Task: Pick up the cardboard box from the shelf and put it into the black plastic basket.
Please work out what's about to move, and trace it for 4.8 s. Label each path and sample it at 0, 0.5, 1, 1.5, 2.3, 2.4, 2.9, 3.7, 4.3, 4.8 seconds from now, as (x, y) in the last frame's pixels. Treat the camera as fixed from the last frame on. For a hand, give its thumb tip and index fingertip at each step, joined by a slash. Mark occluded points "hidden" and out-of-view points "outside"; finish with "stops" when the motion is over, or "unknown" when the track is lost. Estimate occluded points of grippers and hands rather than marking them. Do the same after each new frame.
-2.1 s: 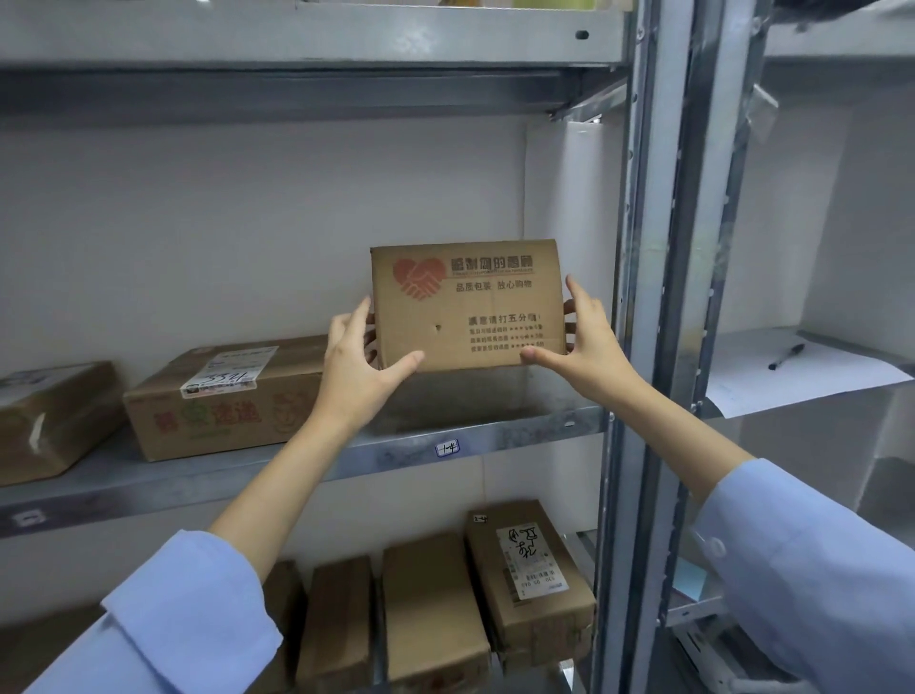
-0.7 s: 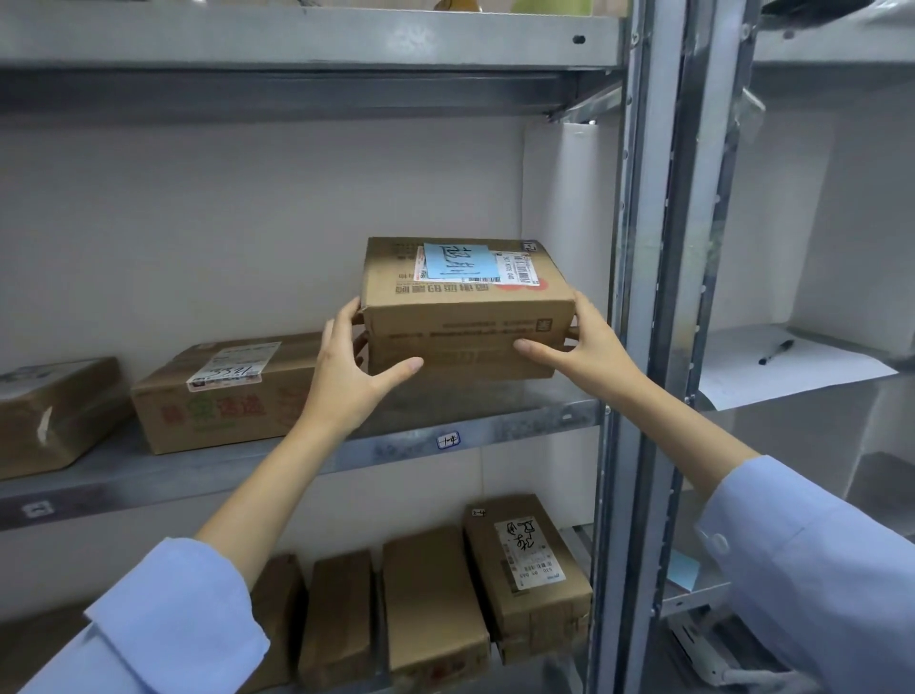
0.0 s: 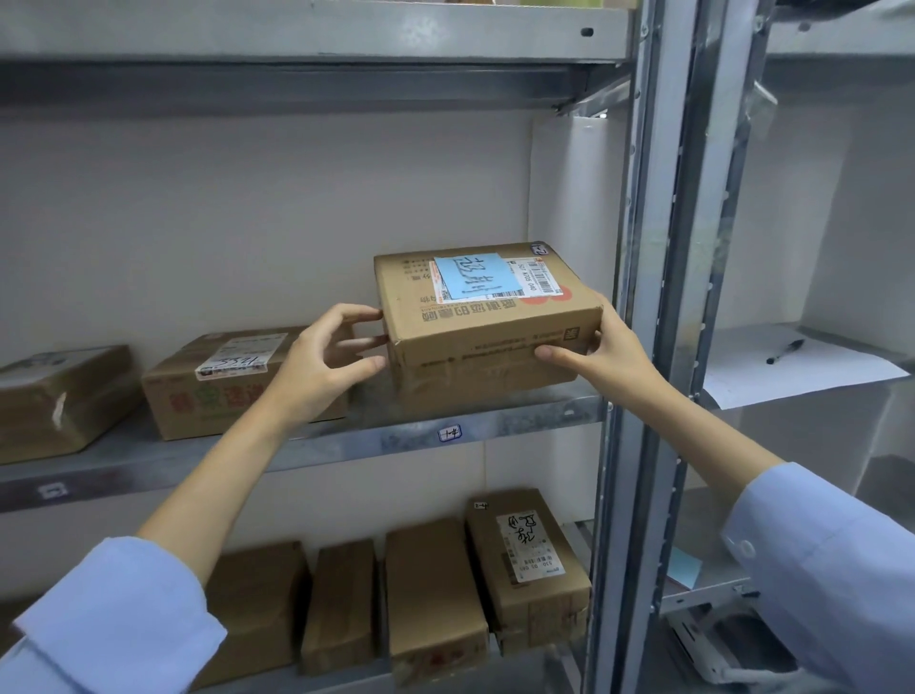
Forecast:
cardboard box with red heart print and blue note: (483, 315) (477, 332) (456, 333) (445, 335) (432, 372) (441, 384) outside hidden hidden hidden
left hand: (383, 359)/(382, 316) (381, 395)/(358, 267) (370, 402)/(365, 332) (390, 416)/(375, 335) (389, 465)/(362, 381) (392, 482)/(365, 395) outside/(740, 554) unknown
right hand: (536, 347)/(564, 291) (545, 368)/(566, 287) (536, 345)/(558, 280) (522, 333)/(531, 293) (478, 450)/(510, 358) (465, 496)/(523, 370) outside unknown

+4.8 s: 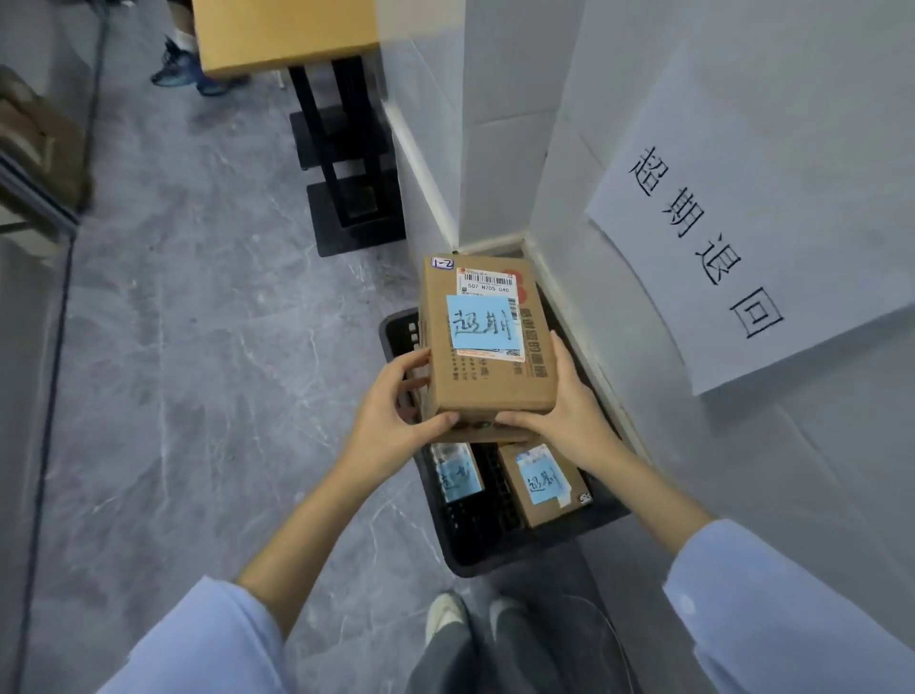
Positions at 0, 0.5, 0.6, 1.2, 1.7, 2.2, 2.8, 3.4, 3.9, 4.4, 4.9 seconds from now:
cardboard box with red heart print and blue note: (488, 343) (485, 373) (485, 371) (440, 368) (438, 364) (429, 366) hidden hidden hidden hidden hidden
left hand: (459, 411)/(433, 349) (465, 430)/(445, 386) (458, 424)/(440, 382) (396, 428)/(375, 400) (390, 400)/(369, 370) (243, 294)/(178, 242) unknown
right hand: (493, 417)/(535, 325) (498, 442)/(529, 369) (497, 439)/(526, 367) (457, 419)/(478, 360) (457, 386)/(462, 337) (344, 278)/(340, 220) unknown

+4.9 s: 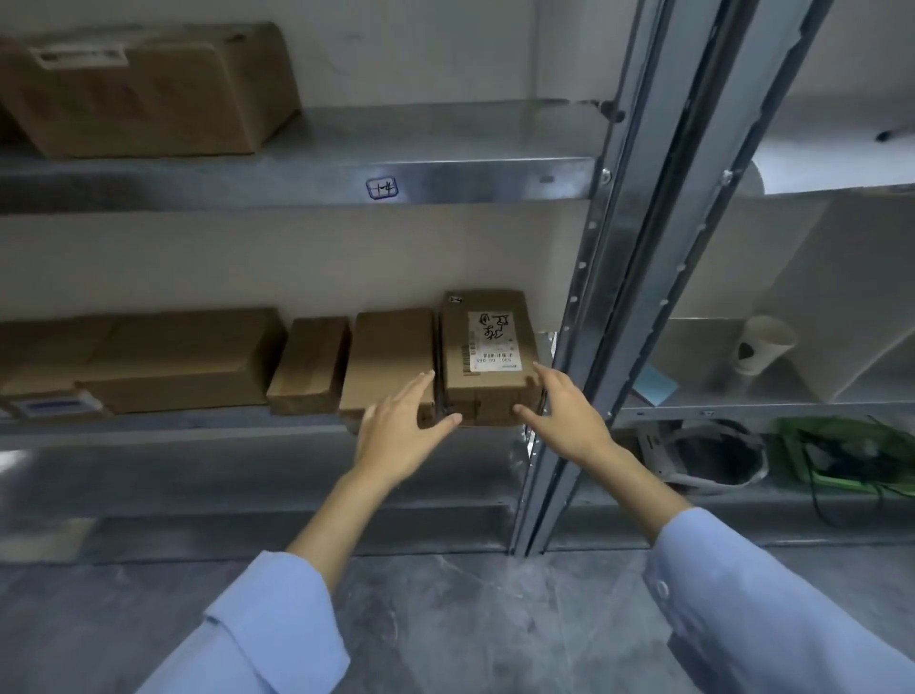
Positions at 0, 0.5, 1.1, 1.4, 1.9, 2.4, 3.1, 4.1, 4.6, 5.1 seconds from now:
left hand: (460, 409)/(432, 363) (477, 392)/(449, 345) (450, 396)/(428, 345) (454, 389)/(430, 340) (460, 405)/(424, 338) (461, 399)/(424, 336) (459, 407)/(422, 328) (461, 401)/(432, 327) (459, 405)/(427, 332) (463, 421)/(441, 355)
right hand: (513, 403)/(535, 359) (512, 407)/(524, 362) (491, 403)/(517, 353) (483, 401)/(507, 346) (490, 414)/(523, 357) (494, 401)/(537, 342) (500, 393)/(547, 330) (506, 401)/(555, 342) (503, 418)/(544, 340) (516, 425)/(552, 344)

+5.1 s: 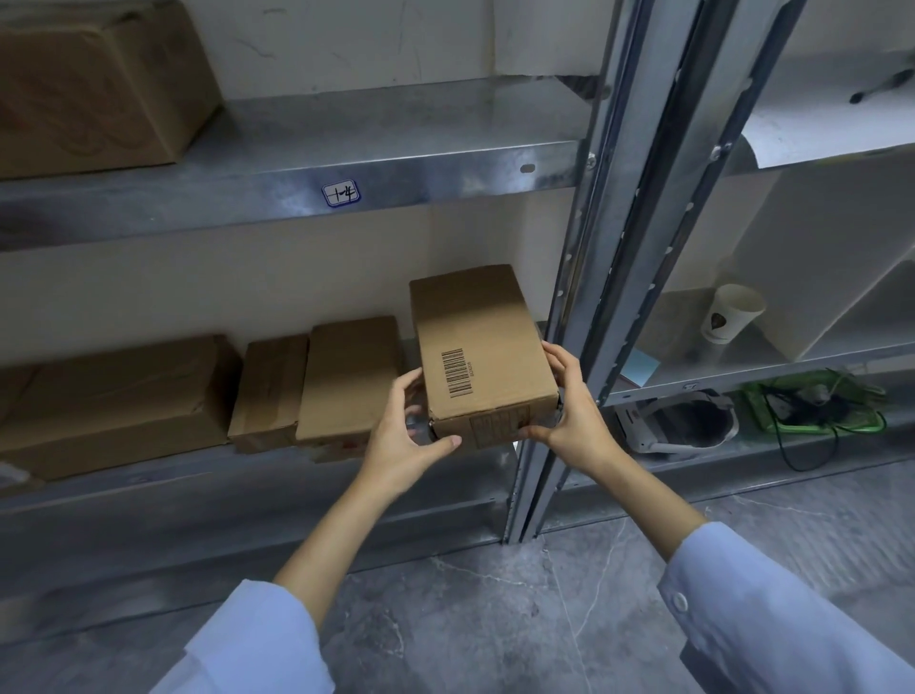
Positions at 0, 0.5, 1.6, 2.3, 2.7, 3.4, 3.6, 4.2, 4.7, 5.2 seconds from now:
cardboard box with scribbled white label and barcode: (482, 356) (479, 370) (459, 354) stops
plain cardboard box with blue note: (350, 381) (350, 381) (350, 381) (350, 381) (350, 381) (345, 379) (342, 378) (335, 360) (321, 366) (318, 358)
left hand: (459, 439)/(426, 370) (451, 430)/(427, 372) (435, 409)/(405, 366) (354, 429)/(299, 376) (338, 433)/(292, 372) (339, 439)/(302, 376) (336, 439)/(297, 374) (329, 429)/(290, 362) (310, 429)/(259, 355) (304, 423)/(246, 341)
right hand: (515, 433)/(542, 344) (507, 435)/(526, 358) (507, 389)/(525, 364) (390, 426)/(394, 350) (353, 440)/(383, 362) (354, 441)/(390, 370) (347, 438)/(379, 369) (359, 437)/(397, 349) (355, 426)/(386, 347) (339, 416)/(381, 315)

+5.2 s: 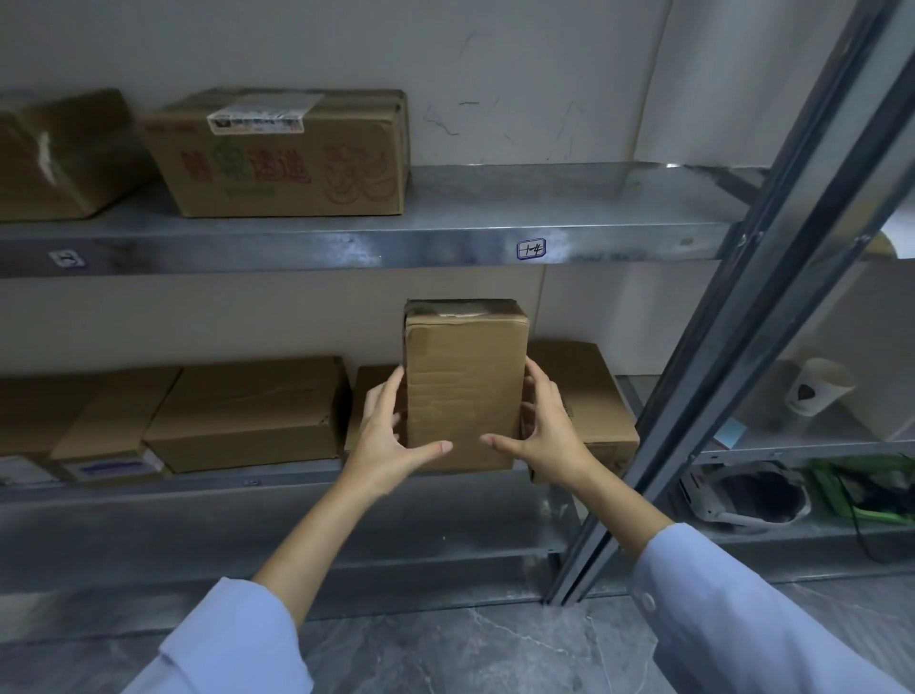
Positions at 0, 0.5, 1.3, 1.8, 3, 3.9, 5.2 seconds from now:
plain cardboard box with blue note: (465, 385) (475, 385) (471, 387) (480, 388) (471, 438) (580, 543) hidden
left hand: (450, 442)/(402, 364) (447, 445)/(399, 364) (451, 451)/(404, 375) (442, 448)/(423, 395) (394, 476)/(359, 422) (471, 581)/(470, 479) unknown
right hand: (480, 440)/(519, 353) (483, 439)/(528, 358) (482, 445)/(528, 359) (493, 439)/(524, 369) (569, 471)/(589, 396) outside/(790, 622) unknown

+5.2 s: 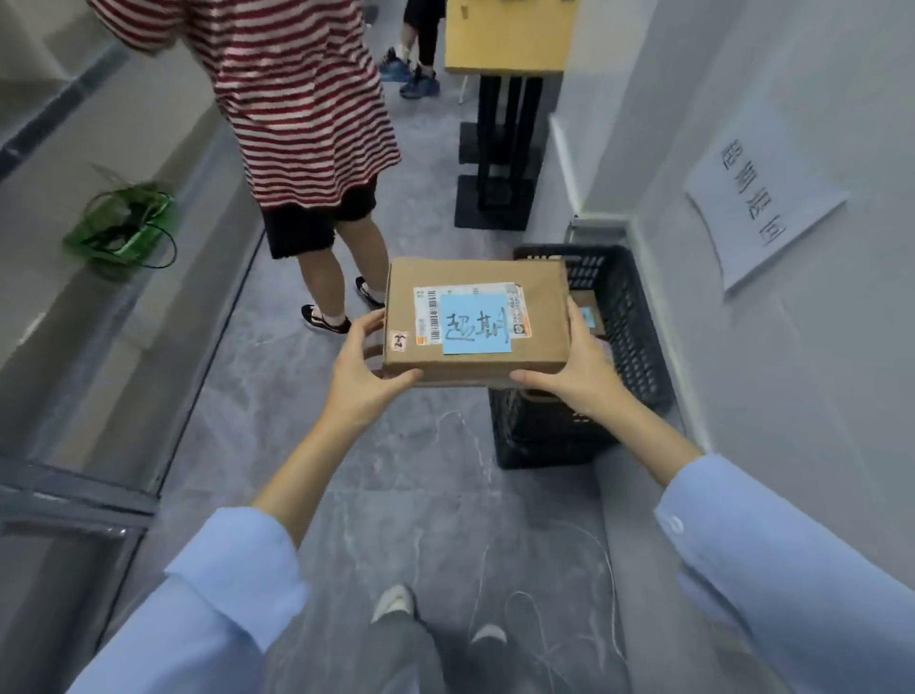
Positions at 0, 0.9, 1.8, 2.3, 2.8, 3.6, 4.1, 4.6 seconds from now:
plain cardboard box with blue note: (476, 321) (599, 307) (555, 356) (557, 358) (557, 358) hidden hidden hidden
left hand: (422, 368)/(388, 308) (553, 325)/(550, 291) (510, 322)/(504, 301) (534, 276)/(521, 256) (463, 187)/(427, 141) outside unknown
right hand: (509, 374)/(554, 292) (610, 345)/(645, 304) (574, 378)/(599, 351) (580, 296)/(588, 280) (498, 185)/(498, 142) outside unknown

